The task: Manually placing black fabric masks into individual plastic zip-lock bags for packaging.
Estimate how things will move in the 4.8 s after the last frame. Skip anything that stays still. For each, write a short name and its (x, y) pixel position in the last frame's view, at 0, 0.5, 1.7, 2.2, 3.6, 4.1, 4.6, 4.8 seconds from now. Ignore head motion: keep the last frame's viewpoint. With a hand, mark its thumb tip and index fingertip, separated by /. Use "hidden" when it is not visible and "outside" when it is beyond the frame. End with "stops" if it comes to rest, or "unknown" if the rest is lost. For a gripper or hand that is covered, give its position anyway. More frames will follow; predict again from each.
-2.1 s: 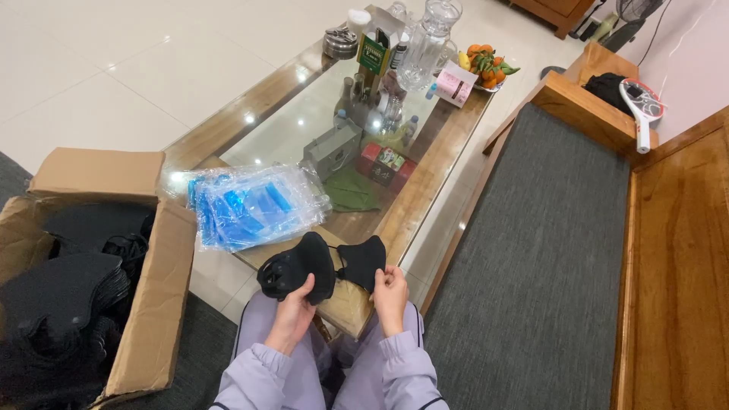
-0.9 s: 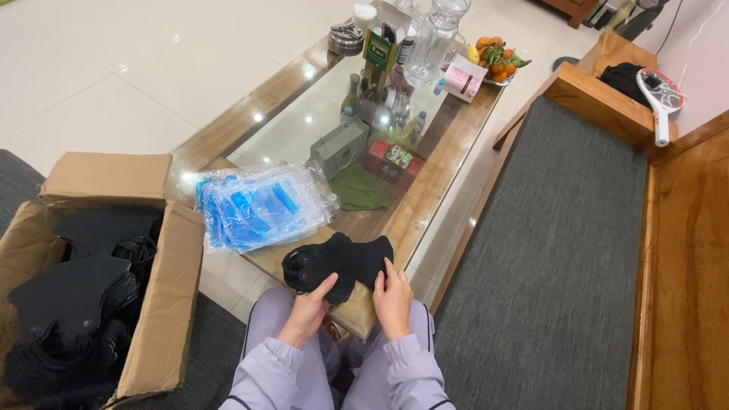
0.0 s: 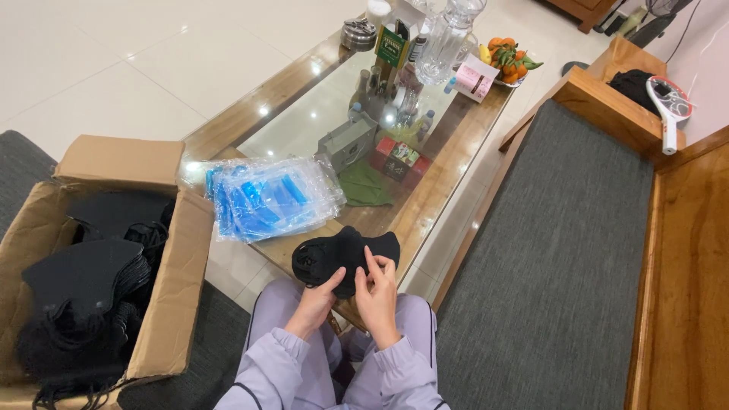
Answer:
black fabric mask: (337, 256) (339, 256) (379, 256) (378, 253) (383, 249) (383, 249) hidden hidden
black fabric mask: hidden hidden (325, 253) (330, 252) (330, 251) (332, 252) (382, 251) (381, 254)
left hand: (348, 266)/(328, 251) (351, 269)/(331, 252) (330, 256)/(334, 245) (337, 261)/(331, 246) (336, 268)/(338, 255) (337, 272)/(340, 262) (331, 270)/(334, 253) (333, 270)/(338, 256)
right hand: (360, 271)/(367, 247) (355, 262)/(361, 238) (395, 267)/(399, 265) (379, 271)/(389, 258) (353, 275)/(359, 251) (355, 275)/(360, 265) (399, 267)/(401, 265) (397, 272)/(401, 267)

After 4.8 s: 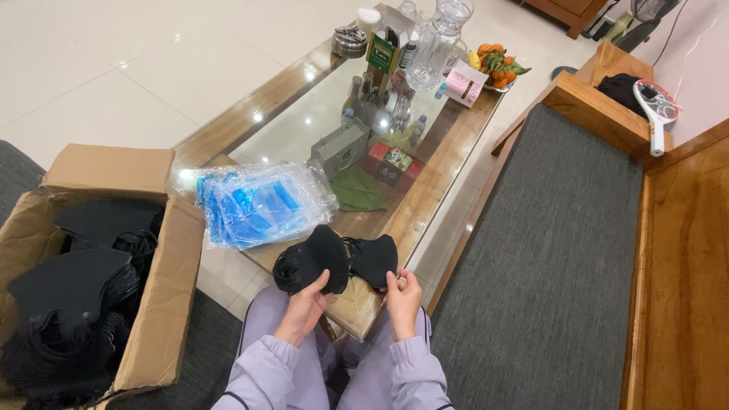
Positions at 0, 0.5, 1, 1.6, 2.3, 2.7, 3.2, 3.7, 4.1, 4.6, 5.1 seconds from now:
black fabric mask: (321, 257) (325, 257) (324, 258) (324, 262) (316, 257) (316, 257) (322, 255) (370, 259) (371, 258) (369, 255) (372, 250)
right hand: (391, 276)/(395, 271) (385, 276)/(391, 262) (385, 276)/(391, 263) (376, 276)/(375, 266) (344, 286)/(353, 257) (342, 285)/(350, 265) (360, 285)/(360, 274) (385, 274)/(388, 271) (383, 279)/(391, 264) (382, 279)/(391, 263) (378, 276)/(383, 262)

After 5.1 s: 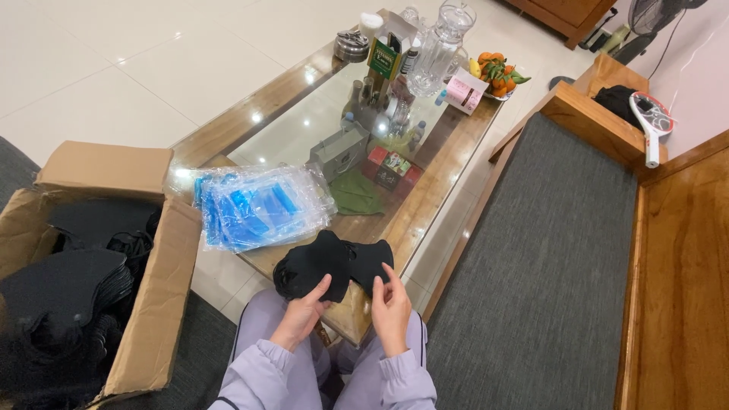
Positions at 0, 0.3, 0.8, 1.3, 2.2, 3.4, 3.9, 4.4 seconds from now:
left hand: (327, 280)/(336, 271) (329, 285)/(333, 273) (327, 290)/(328, 274) stops
right hand: (378, 282)/(383, 267) (348, 283)/(353, 259) (349, 285)/(354, 270) (343, 290)/(349, 283) (348, 286)/(354, 261) (347, 265)/(349, 250) (348, 271)/(347, 247) (353, 295)/(348, 282)

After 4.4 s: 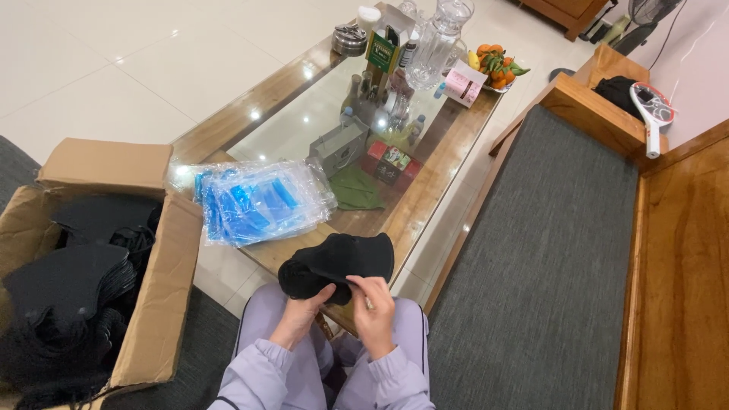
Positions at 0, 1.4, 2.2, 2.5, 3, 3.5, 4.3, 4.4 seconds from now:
black fabric mask: (335, 259) (372, 257) (377, 250) (377, 250) (377, 250) hidden hidden hidden
black fabric mask: hidden (323, 258) (319, 273) (326, 269) (325, 258) (370, 250) stops
right hand: (353, 291)/(348, 278) (378, 280)/(390, 265) (355, 262)/(362, 240) (351, 270)/(356, 254) (346, 293)/(340, 280) (382, 273)/(389, 263) (377, 276)/(383, 260) (377, 276)/(383, 260)

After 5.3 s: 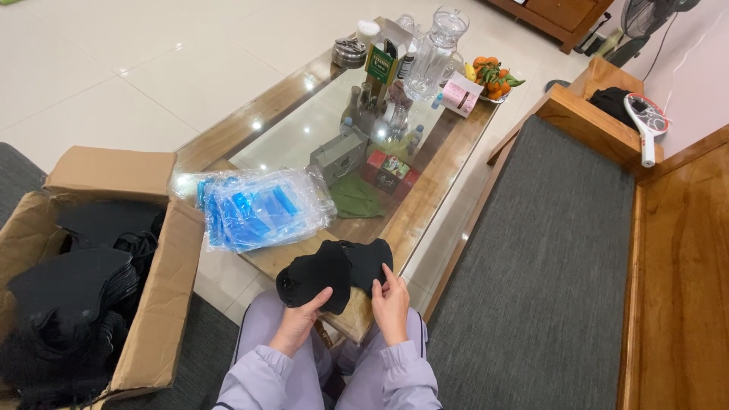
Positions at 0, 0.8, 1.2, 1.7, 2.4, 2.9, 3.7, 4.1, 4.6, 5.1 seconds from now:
black fabric mask: (323, 273) (325, 276) (322, 273) (344, 260) (369, 258) (371, 256) (371, 259) (373, 253) stops
right hand: (377, 283)/(382, 268) (343, 270)/(343, 249) (344, 292)/(347, 278) (369, 288)/(370, 277) (383, 286)/(393, 271) (380, 288)/(391, 268) (380, 289)/(390, 269) (380, 283)/(389, 266) (340, 267)/(342, 243) (339, 268)/(339, 256)

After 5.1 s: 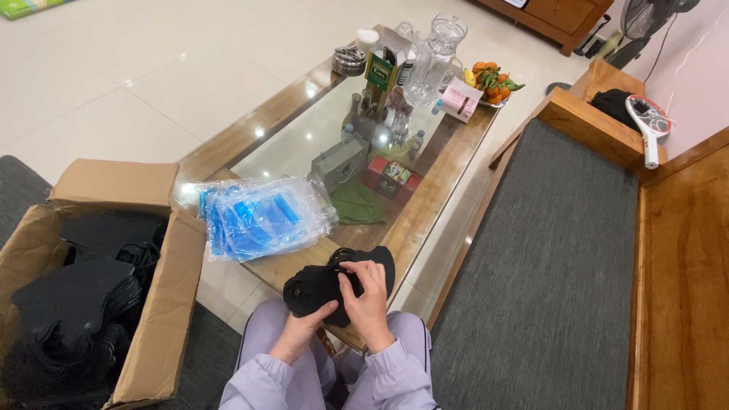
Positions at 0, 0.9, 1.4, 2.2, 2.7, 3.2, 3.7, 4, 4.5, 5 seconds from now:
black fabric mask: (325, 286) (326, 273) (374, 268) (376, 265) stops
black fabric mask: hidden hidden (315, 278) (327, 273) (326, 277) (328, 284) (328, 288) (327, 289) (329, 283) (337, 274)
left hand: (330, 307)/(328, 291) (328, 305)/(326, 289) (318, 298)/(318, 285) (330, 295)/(327, 278) (331, 297)/(326, 278) (330, 303)/(325, 288) (333, 310)/(328, 293) (333, 307)/(329, 291) (330, 303)/(327, 287) (326, 303)/(322, 286)
right hand: (342, 278)/(341, 265) (357, 306)/(350, 295) (387, 290)/(394, 279) (370, 286)/(380, 269) (370, 285)/(381, 268) (365, 279)/(367, 265) (345, 277)/(348, 254) (346, 280)/(347, 272) (347, 290)/(353, 285) (363, 303)/(358, 290)

